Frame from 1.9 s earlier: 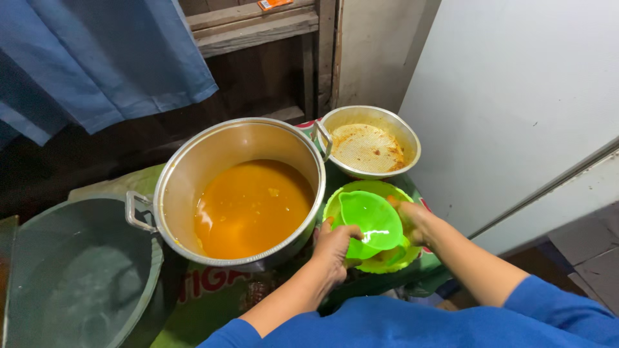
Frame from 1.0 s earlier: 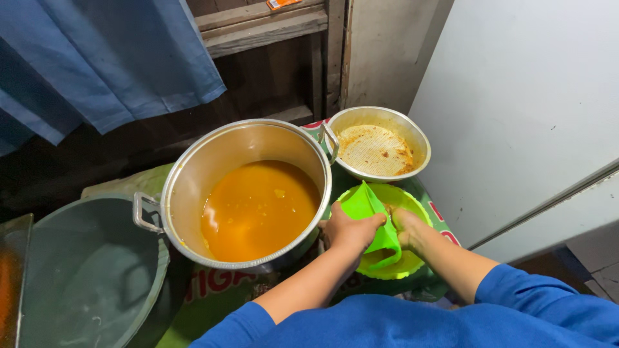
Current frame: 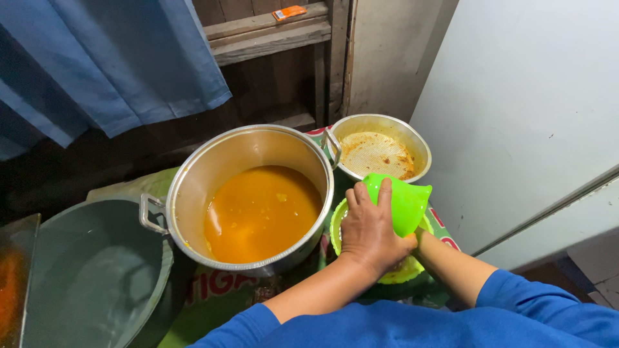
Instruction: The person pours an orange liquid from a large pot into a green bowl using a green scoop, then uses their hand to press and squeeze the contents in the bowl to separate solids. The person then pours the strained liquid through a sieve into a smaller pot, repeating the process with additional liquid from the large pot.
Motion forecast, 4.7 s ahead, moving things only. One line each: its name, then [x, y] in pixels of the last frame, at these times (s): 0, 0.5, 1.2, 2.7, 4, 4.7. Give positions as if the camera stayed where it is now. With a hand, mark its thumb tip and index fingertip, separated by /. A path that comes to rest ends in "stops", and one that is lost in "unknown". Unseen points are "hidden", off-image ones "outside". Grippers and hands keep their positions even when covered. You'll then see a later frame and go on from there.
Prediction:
green plastic scoop with handle: [400, 203] [358, 212] [159, 227] [139, 280] [288, 211] [366, 196]
left hand: [412, 238]/[384, 180] [369, 219]/[328, 187] [117, 234]/[150, 222] [129, 282]/[130, 280] [264, 199]/[273, 196] [388, 210]/[342, 174]
right hand: [395, 207]/[373, 194] [381, 218]/[399, 214] [234, 178]/[225, 179] [152, 233]/[152, 242] [373, 158]/[359, 169] [370, 201]/[356, 206]

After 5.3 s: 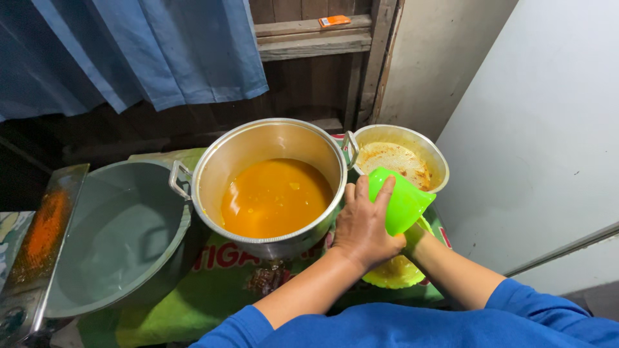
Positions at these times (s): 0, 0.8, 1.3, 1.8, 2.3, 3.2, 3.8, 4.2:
green plastic scoop with handle: [398, 201] [295, 179] [156, 214] [122, 235] [143, 239] stops
left hand: [399, 236]/[390, 177] [270, 195]/[269, 193] [128, 238]/[142, 232] [89, 254]/[104, 247] [123, 261]/[130, 254] [254, 207]/[240, 186] [322, 203]/[308, 206] [319, 204]/[301, 203]
right hand: [377, 205]/[366, 197] [341, 178]/[340, 175] [214, 203]/[208, 195] [160, 238]/[157, 224] [171, 244]/[168, 234] [294, 192]/[298, 185] [355, 250]/[355, 227] [362, 262]/[355, 233]

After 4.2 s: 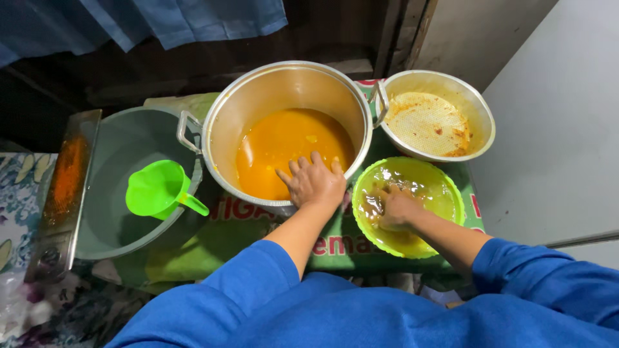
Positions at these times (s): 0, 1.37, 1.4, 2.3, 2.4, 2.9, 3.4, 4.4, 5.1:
right hand: [378, 225]/[375, 193] [395, 200]/[387, 196] [395, 202]/[386, 195] [400, 211]/[397, 210] [399, 203]/[393, 202] [399, 207]/[389, 198] [400, 200]/[400, 208] [381, 212]/[389, 179] [382, 233]/[383, 231]

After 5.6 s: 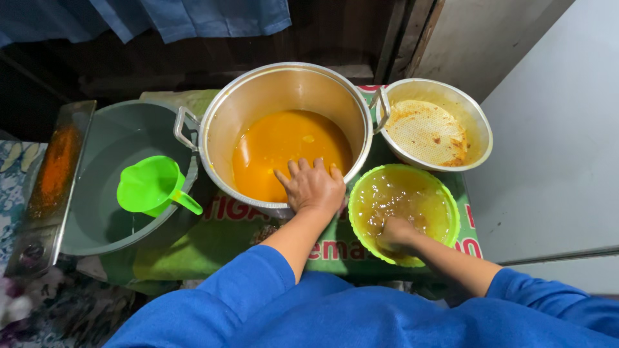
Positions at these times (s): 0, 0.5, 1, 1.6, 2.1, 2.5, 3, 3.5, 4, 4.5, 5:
right hand: [384, 240]/[389, 235] [394, 207]/[384, 195] [389, 200]/[390, 213] [397, 212]/[398, 218] [400, 219]/[395, 215] [385, 212]/[389, 209] [397, 209]/[405, 213] [395, 209]/[405, 212] [366, 224]/[371, 194] [377, 232]/[388, 232] [383, 242]/[389, 238]

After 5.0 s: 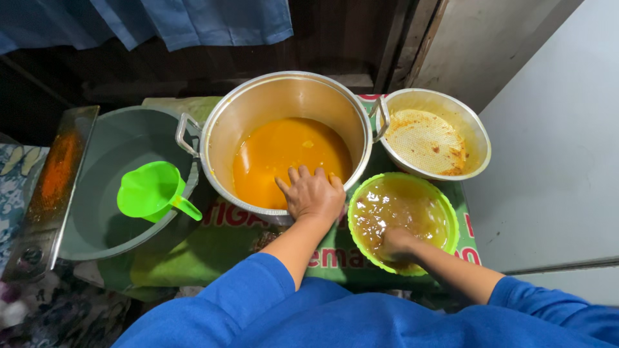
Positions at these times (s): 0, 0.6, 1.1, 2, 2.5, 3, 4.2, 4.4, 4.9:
right hand: [383, 251]/[388, 246] [398, 217]/[387, 215] [388, 215]/[398, 228] [394, 227]/[386, 223] [393, 222]/[390, 217] [395, 218]/[400, 221] [381, 252]/[388, 248] [386, 253]/[390, 250] [392, 228]/[385, 224]

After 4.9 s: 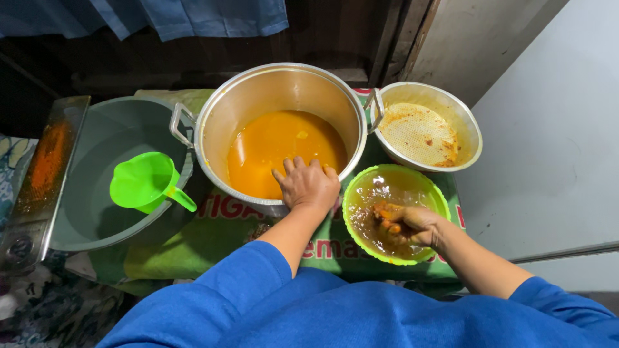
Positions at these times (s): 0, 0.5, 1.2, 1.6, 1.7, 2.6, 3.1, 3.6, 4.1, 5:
right hand: [386, 218]/[379, 214] [386, 205]/[394, 212] [380, 209]/[389, 219] [390, 215]/[392, 214] [391, 212]/[387, 206] [390, 214]/[381, 206] [388, 206]/[390, 206] [366, 211]/[379, 188] [372, 232]/[373, 215] [381, 207]/[374, 202]

